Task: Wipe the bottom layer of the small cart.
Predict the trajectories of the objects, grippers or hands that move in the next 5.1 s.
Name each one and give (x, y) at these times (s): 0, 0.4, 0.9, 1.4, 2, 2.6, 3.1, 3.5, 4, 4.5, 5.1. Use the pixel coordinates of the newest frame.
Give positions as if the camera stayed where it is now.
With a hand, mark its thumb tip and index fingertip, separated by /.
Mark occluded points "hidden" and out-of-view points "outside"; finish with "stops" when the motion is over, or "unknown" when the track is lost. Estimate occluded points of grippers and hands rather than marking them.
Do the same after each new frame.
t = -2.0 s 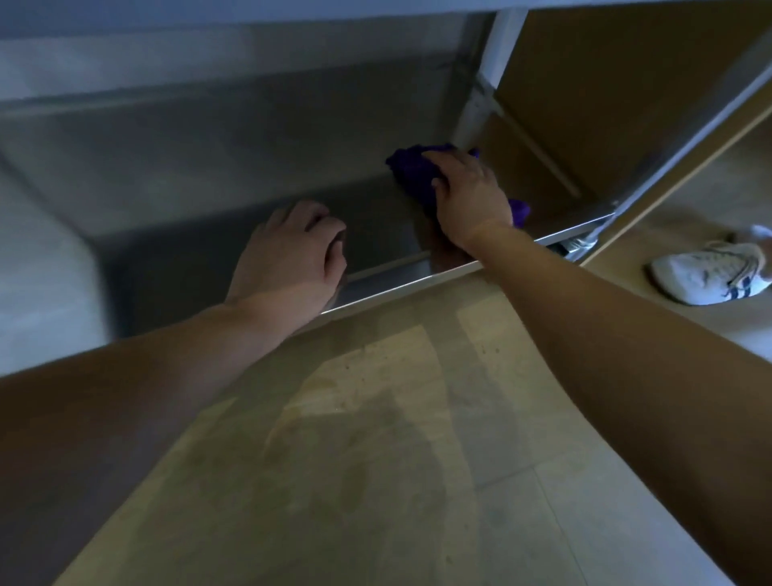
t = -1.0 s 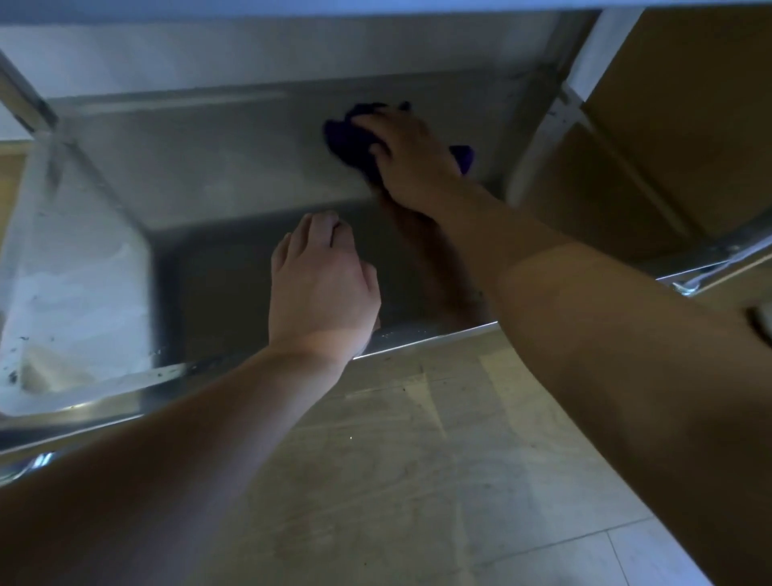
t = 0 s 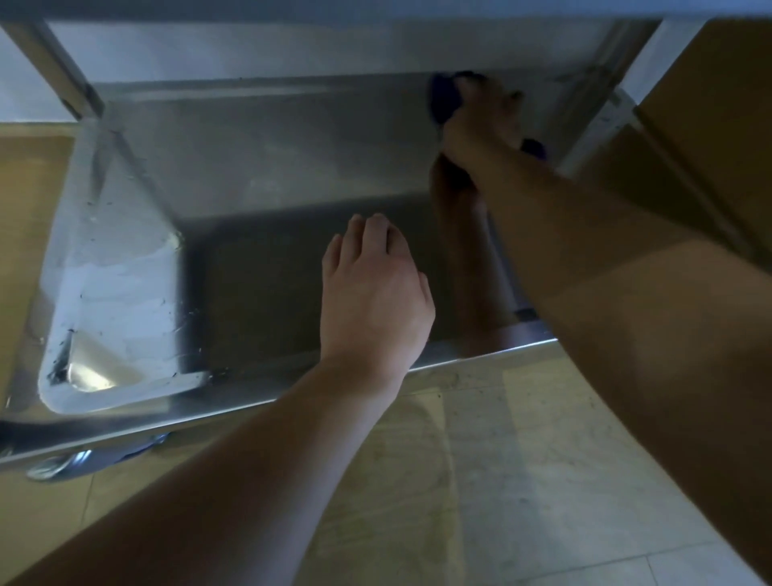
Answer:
purple cleaning cloth: (464, 111) (455, 134) (595, 160) (523, 122) (542, 115) (497, 113) (608, 136) (632, 170) (682, 226) (723, 237) (606, 242)
left hand: (404, 268)/(387, 234) (405, 274)/(394, 242) (511, 248)/(506, 222) (507, 254)/(503, 224) (511, 266)/(505, 234) (509, 271)/(503, 237) (512, 273)/(510, 240) (507, 268)/(505, 236) (514, 264)/(513, 234) (520, 261)/(517, 233) (496, 278)/(489, 261)
right hand: (460, 103)/(461, 84) (464, 133)/(451, 103) (607, 160)/(602, 126) (527, 121)/(520, 89) (542, 118)/(545, 88) (497, 101)/(489, 84) (613, 139)/(617, 104) (638, 175)/(642, 137) (681, 232)/(689, 188) (720, 250)/(728, 203) (607, 254)/(608, 207)

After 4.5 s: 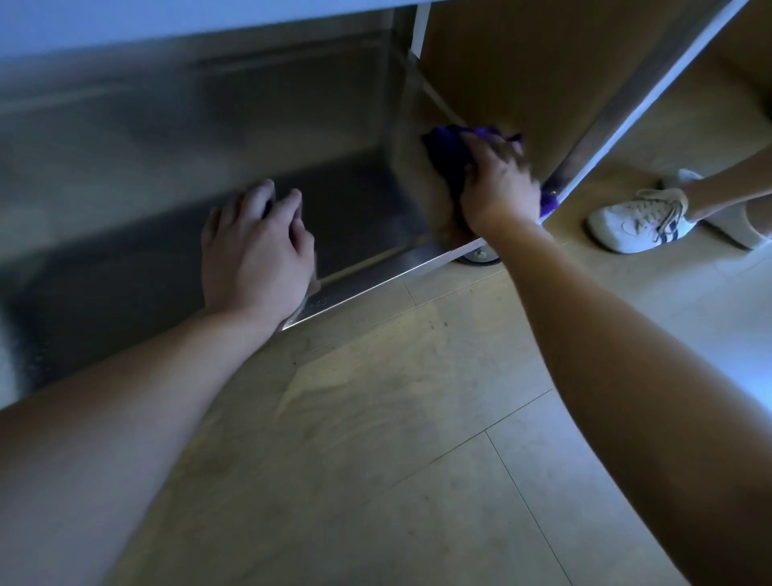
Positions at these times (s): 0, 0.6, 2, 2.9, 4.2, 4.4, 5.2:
purple cleaning cloth: (468, 160) (369, 186) (317, 184) (220, 144) outside outside outside
left hand: (294, 222)/(294, 196) (269, 242)/(269, 228) (59, 349)/(48, 348) (62, 347)/(50, 321) outside outside outside
right hand: (467, 171)/(466, 130) (370, 197)/(363, 155) (313, 192)/(308, 151) (210, 157)/(204, 117) (4, 282)/outside outside outside

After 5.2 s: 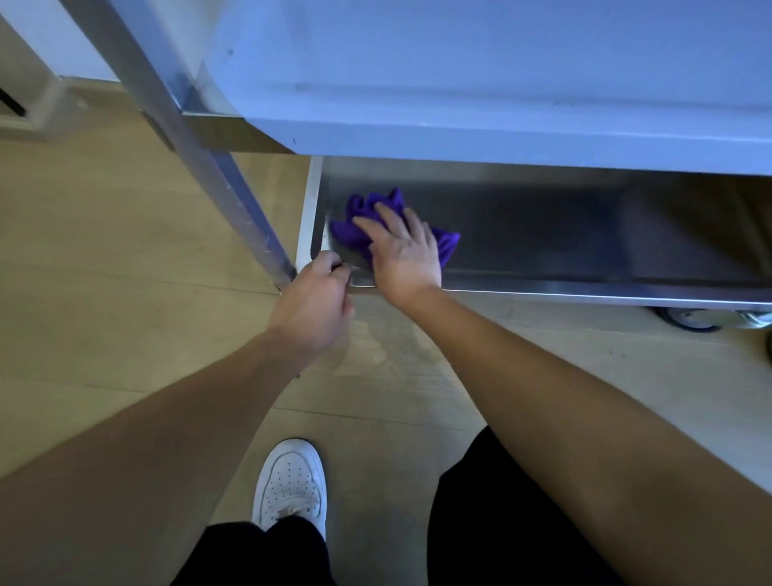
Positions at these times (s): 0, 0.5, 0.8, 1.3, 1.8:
purple cleaning cloth: (378, 227) (358, 236) (356, 236) (365, 305) hidden
left hand: (345, 296)/(346, 280) (334, 299)/(343, 280) (323, 289)/(328, 274) (267, 290)/(284, 269) unknown
right hand: (378, 247)/(360, 213) (349, 264)/(392, 221) (361, 265)/(391, 227) (390, 333)/(405, 268) unknown

